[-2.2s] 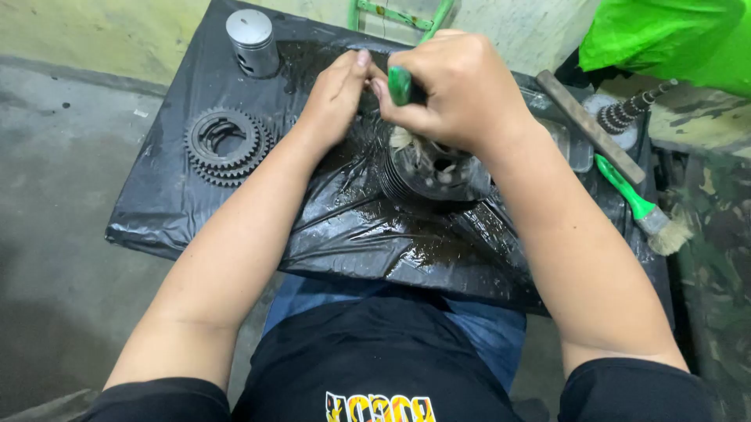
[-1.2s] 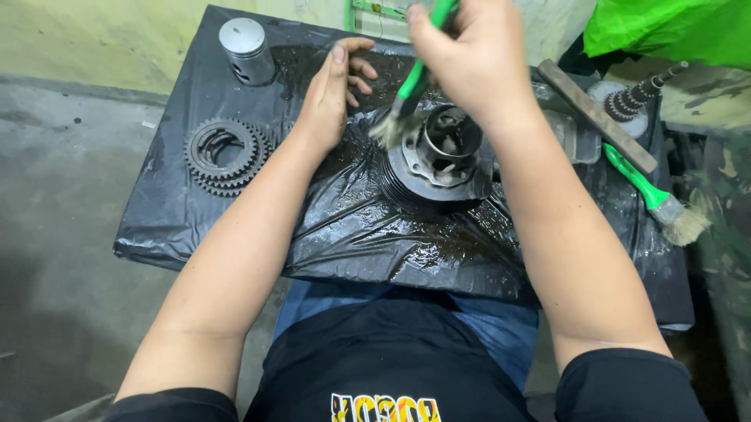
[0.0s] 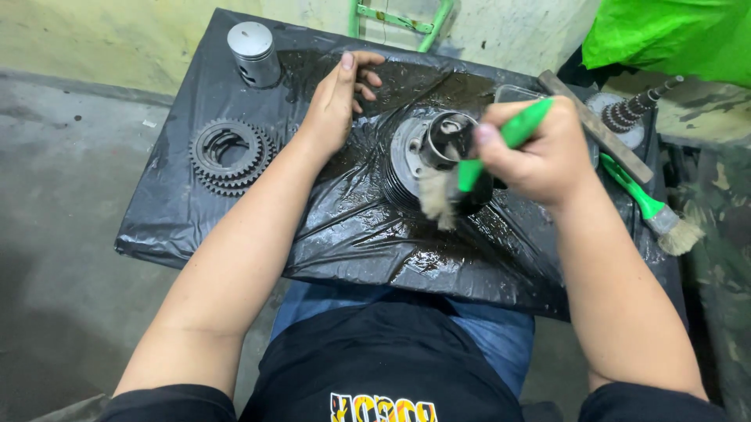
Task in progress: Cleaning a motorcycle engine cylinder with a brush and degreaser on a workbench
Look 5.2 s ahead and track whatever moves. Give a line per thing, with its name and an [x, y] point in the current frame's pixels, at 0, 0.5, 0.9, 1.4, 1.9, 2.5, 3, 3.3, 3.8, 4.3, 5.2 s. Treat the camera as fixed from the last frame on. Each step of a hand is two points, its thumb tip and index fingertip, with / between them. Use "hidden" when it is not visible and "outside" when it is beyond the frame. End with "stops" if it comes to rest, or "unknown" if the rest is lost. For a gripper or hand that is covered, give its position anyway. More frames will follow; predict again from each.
green-handled paintbrush: [483, 158] [519, 80] [440, 68] [490, 67] [517, 79] [523, 84] [529, 87] [479, 93] [475, 96] [502, 83] [526, 94]
left hand: [346, 60]/[382, 63] [347, 56]/[384, 72] [345, 55]/[383, 73] [348, 55]/[380, 74] [353, 59]/[382, 80] [360, 63]/[386, 85] [364, 67]/[388, 88] [364, 67]/[388, 87] [365, 68]/[390, 90] stops
right hand: [477, 132]/[486, 161] [528, 34]/[544, 80] [442, 20]/[450, 54] [508, 18]/[513, 51] [532, 44]/[544, 66] [540, 51]/[521, 75] [545, 54]/[537, 71] [491, 63]/[479, 86] [487, 66]/[474, 89] [529, 52]/[508, 74] [546, 57]/[535, 81]

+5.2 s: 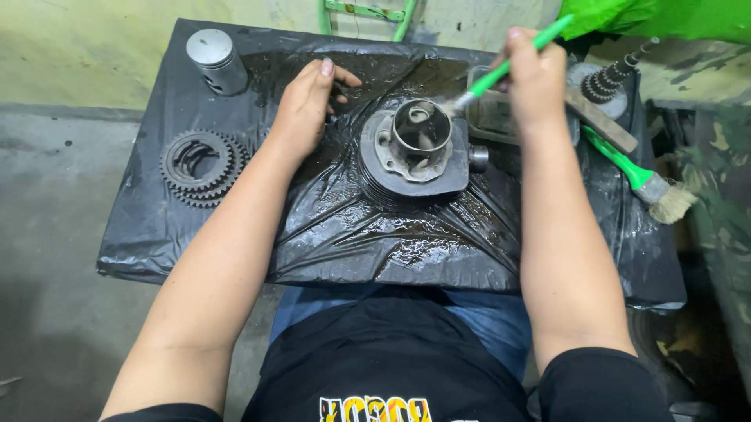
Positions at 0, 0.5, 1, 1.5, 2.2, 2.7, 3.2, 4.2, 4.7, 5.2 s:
green-handled paintbrush: [498, 73] [509, 71] [517, 79] [525, 83] [522, 75] [501, 75] [492, 77] [495, 68] [514, 79] [486, 72]
right hand: [513, 32]/[505, 59] [532, 25]/[513, 60] [536, 31]/[523, 65] [542, 34]/[539, 52] [542, 31]/[528, 66] [511, 36]/[493, 73] [503, 40]/[486, 74] [527, 32]/[512, 43] [554, 28]/[527, 65] [523, 31]/[498, 61]

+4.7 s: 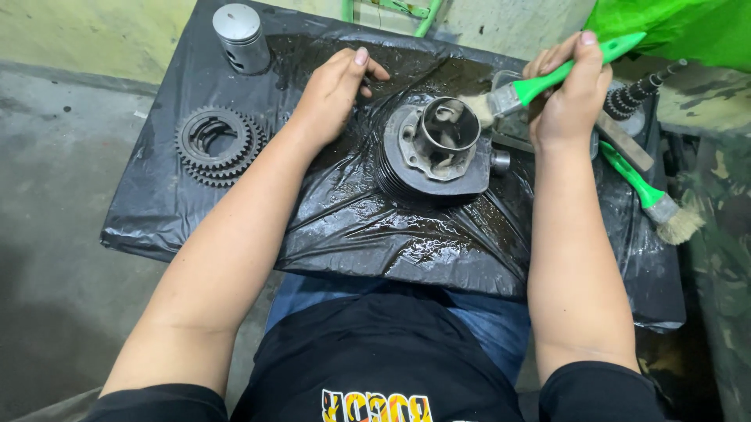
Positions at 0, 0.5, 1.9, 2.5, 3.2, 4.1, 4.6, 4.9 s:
green-handled paintbrush: [542, 84] [515, 74] [499, 31] [469, 29] [446, 42] hidden hidden [423, 55]
right hand: [589, 37]/[557, 71] [558, 36]/[528, 65] outside outside/[470, 8] outside unknown

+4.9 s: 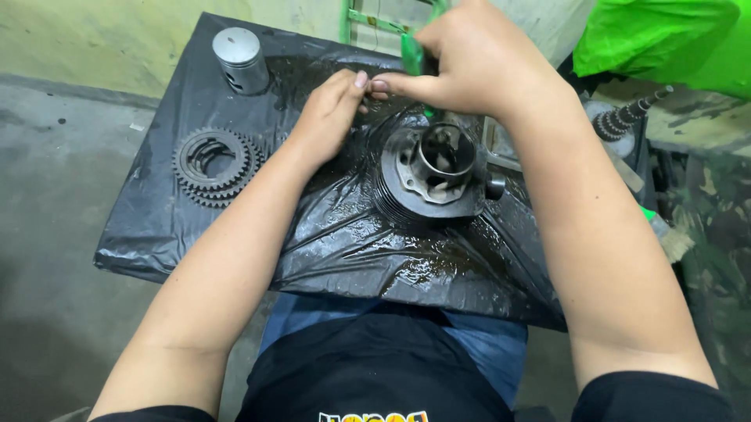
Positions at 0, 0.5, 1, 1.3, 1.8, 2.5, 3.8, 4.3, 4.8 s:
green-handled paintbrush: [420, 80] [464, 75] [492, 105] [502, 109] [489, 104] [479, 111] [542, 116] [525, 90] [559, 90]
right hand: [378, 84]/[451, 74] [459, 11]/[469, 63] [531, 62]/[503, 97] [540, 66]/[517, 98] [530, 70]/[497, 96] [524, 63]/[485, 103] [594, 56]/[552, 111] [589, 67]/[539, 85] [597, 56]/[562, 76]

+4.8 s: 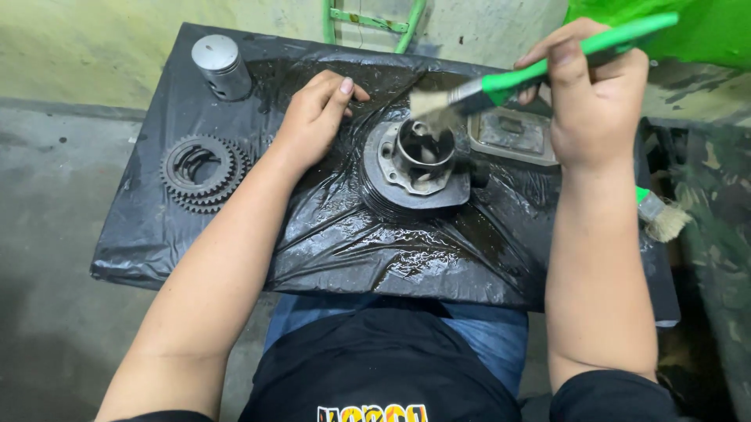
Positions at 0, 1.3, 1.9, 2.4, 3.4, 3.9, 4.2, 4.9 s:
green-handled paintbrush: [528, 74] [457, 99] [454, 105] [452, 120] [537, 127] [555, 110] [538, 120] [538, 126]
left hand: [349, 84]/[366, 99] [351, 87]/[369, 105] [351, 87]/[369, 104] [349, 82]/[368, 101] [350, 84]/[369, 101] [357, 90]/[368, 105] [371, 107]/[369, 117] [369, 108]/[366, 108]
right hand: [560, 37]/[531, 60] [438, 84]/[455, 89] [430, 94]/[446, 87] [464, 86]/[466, 89] [592, 79]/[573, 101] [624, 68]/[607, 86] [584, 83]/[572, 104] [591, 82]/[561, 111]

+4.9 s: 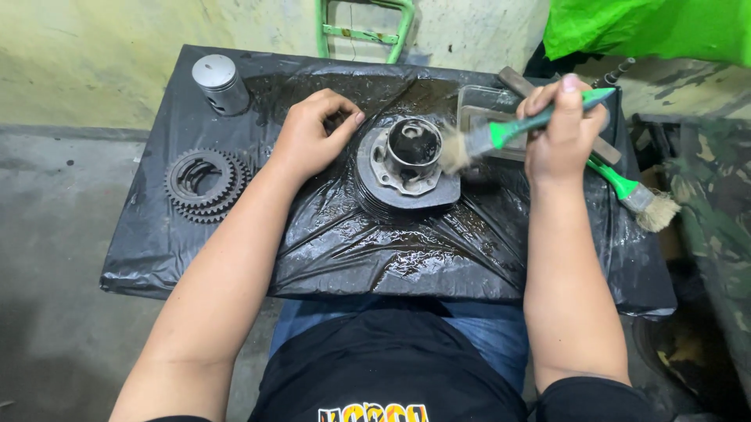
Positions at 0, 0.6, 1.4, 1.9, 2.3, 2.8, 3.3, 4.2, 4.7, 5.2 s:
green-handled paintbrush: [522, 125] [522, 141] [501, 180] [488, 170] [515, 160] [502, 180] [512, 149] [501, 123] [512, 135] [511, 129]
right hand: [568, 81]/[543, 110] [563, 88]/[531, 124] [539, 138]/[513, 169] [527, 117]/[514, 146] [554, 115]/[528, 149] [534, 132]/[519, 167] [551, 99]/[528, 136] [529, 59]/[513, 101] [553, 75]/[529, 116] [552, 78]/[522, 115]

